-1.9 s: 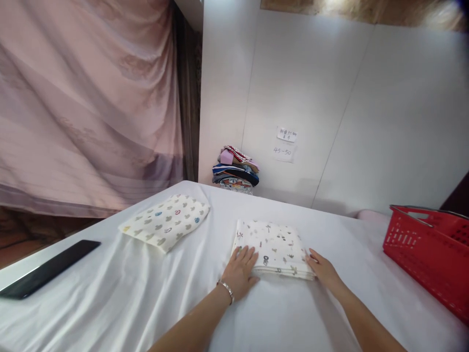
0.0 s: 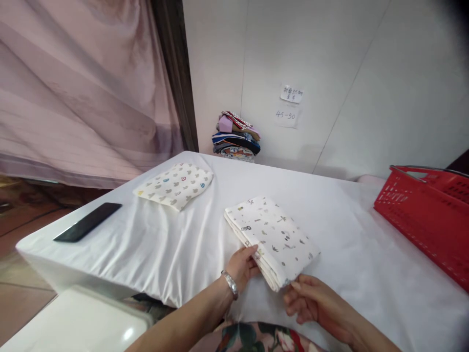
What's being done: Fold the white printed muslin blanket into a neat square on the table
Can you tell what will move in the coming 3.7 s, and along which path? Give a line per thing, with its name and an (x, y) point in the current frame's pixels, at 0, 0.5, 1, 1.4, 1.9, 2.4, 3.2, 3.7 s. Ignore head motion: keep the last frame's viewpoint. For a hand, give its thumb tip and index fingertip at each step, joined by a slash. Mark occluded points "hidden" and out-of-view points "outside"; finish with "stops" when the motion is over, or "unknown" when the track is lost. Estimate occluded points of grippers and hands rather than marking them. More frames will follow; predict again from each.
white muslin blanket with small prints: (271, 238) (273, 240) (275, 221) (277, 208) (274, 209) stops
left hand: (258, 246)/(261, 246) (243, 227)/(246, 229) (250, 200)/(244, 197) (259, 198)/(248, 196) (257, 207)/(253, 201) (257, 207)/(253, 205) (256, 209)/(255, 209) (256, 208)/(255, 209)
right hand: (292, 281)/(289, 287) (288, 220)/(291, 216) (288, 198)/(287, 199) (293, 203)/(296, 200) (264, 196)/(260, 198) (253, 185)/(253, 187) (248, 188)/(250, 190) (253, 188)/(250, 187)

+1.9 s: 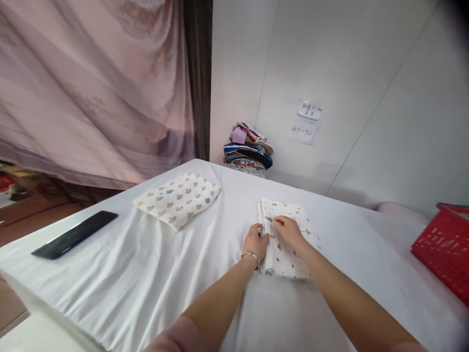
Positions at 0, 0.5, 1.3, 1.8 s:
left hand: (267, 236)/(263, 227) (267, 236)/(263, 232) (266, 238)/(265, 238) (266, 237)/(265, 238)
right hand: (276, 222)/(271, 223) (263, 206)/(263, 207) (257, 209)/(260, 211) (263, 208)/(260, 207)

